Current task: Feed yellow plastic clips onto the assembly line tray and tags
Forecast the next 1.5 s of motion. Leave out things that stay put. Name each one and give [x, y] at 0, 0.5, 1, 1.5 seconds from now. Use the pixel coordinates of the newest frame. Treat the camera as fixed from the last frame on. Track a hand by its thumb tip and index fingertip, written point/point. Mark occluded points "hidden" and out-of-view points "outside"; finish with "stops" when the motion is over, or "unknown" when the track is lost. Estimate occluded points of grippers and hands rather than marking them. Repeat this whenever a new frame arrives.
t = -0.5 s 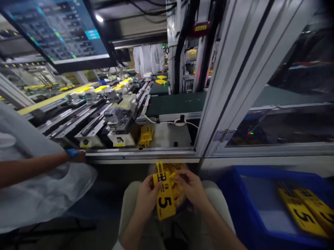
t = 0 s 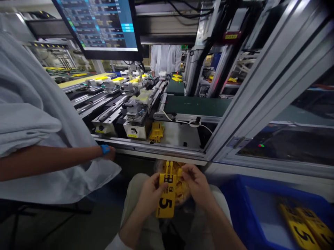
yellow tag printed with 5: [166, 194] [165, 205] [167, 204] [174, 197]
small yellow plastic clip: [180, 172] [181, 186] hidden hidden
right hand: [183, 173]/[181, 171] [171, 188]/[169, 187] [174, 184]/[170, 183] [177, 178]/[173, 178]

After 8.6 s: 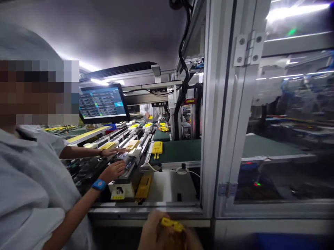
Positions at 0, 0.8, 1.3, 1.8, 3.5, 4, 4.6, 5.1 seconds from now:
yellow tag printed with 5: [171, 225] [157, 185] [157, 185] [157, 185] hidden hidden hidden hidden
yellow tag printed with 5: [157, 147] [162, 144] [175, 179] outside [169, 203] [153, 186] [151, 185] [151, 185]
yellow tag printed with 5: hidden hidden hidden hidden [193, 154] [193, 154] [176, 148] [173, 218]
small yellow plastic clip: hidden hidden [193, 233] outside hidden hidden hidden hidden
small yellow plastic clip: hidden hidden hidden hidden hidden hidden [177, 244] [196, 218]
left hand: [164, 208]/[163, 200] [171, 155]/[166, 150] [172, 183]/[173, 178] outside/[174, 246] [164, 202]/[167, 203] [146, 191]/[148, 193] [183, 157]/[176, 150] [170, 203]/[168, 196]

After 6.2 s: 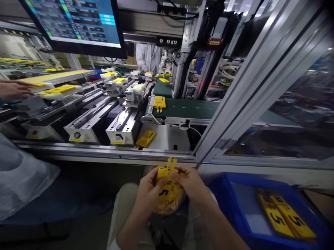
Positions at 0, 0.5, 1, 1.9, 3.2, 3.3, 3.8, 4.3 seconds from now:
yellow tag printed with 5: [167, 185] [180, 166] [169, 132] hidden [163, 134] stops
yellow tag printed with 5: [160, 102] [160, 102] [160, 102] [179, 153] [173, 160] [172, 151] [171, 166] [173, 189]
left hand: [169, 177]/[167, 169] [173, 170]/[176, 166] [164, 142]/[171, 143] [176, 144]/[169, 138] [170, 156]/[170, 157] [172, 150]/[169, 150] [169, 162]/[168, 163] [173, 194]/[176, 182]
right hand: [170, 173]/[169, 169] [183, 166]/[181, 163] [173, 176]/[173, 171] [193, 167]/[191, 167] [174, 160]/[171, 157] [173, 152]/[170, 149] [172, 165]/[169, 166] [172, 193]/[169, 187]

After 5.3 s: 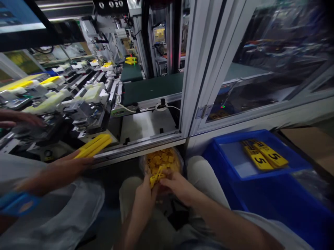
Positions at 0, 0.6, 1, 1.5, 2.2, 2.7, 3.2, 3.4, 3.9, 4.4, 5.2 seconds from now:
yellow tag printed with 5: [159, 176] [159, 217] [158, 219] [159, 219] [157, 217] [159, 215] [164, 228] [165, 230] [160, 221] [160, 218] [158, 204]
small yellow plastic clip: hidden [159, 186] [163, 188] [163, 189] [159, 194] [163, 191] [166, 192] [158, 195] [155, 194] [155, 201] hidden
left hand: [156, 181]/[155, 179] [157, 189]/[158, 188] [154, 189]/[157, 186] [155, 189]/[157, 187] [156, 192]/[154, 186] [160, 193]/[158, 188] [158, 195]/[160, 189] [163, 199]/[161, 192] [158, 196]/[157, 189] [161, 205]/[160, 194] [159, 208]/[158, 196]
right hand: [159, 184]/[155, 175] [164, 192]/[160, 186] [169, 194]/[167, 187] [170, 193]/[168, 188] [169, 202]/[166, 201] [170, 196]/[166, 190] [173, 195]/[172, 188] [167, 201]/[165, 197] [163, 195]/[161, 192] [164, 201]/[161, 199] [164, 203]/[157, 192]

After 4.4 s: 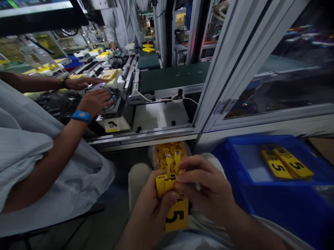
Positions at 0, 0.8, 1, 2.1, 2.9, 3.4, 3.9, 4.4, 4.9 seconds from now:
yellow tag printed with 5: [173, 200] [172, 187] [173, 179] [173, 184] [173, 179] [169, 182] [204, 177] [233, 163] [227, 162]
left hand: [174, 188]/[173, 179] [174, 191]/[171, 181] [176, 184]/[172, 174] [165, 186]/[171, 181] [176, 175]/[170, 164] [169, 168]/[165, 163] [199, 179]/[202, 170] [240, 183]/[247, 180] [224, 161]/[228, 153]
right hand: [179, 186]/[178, 183] [180, 187]/[172, 177] [179, 179]/[170, 170] [177, 193]/[174, 180] [178, 173]/[178, 165] [187, 164]/[187, 165] [203, 162]/[195, 179] [241, 169]/[224, 166] [218, 158]/[222, 167]

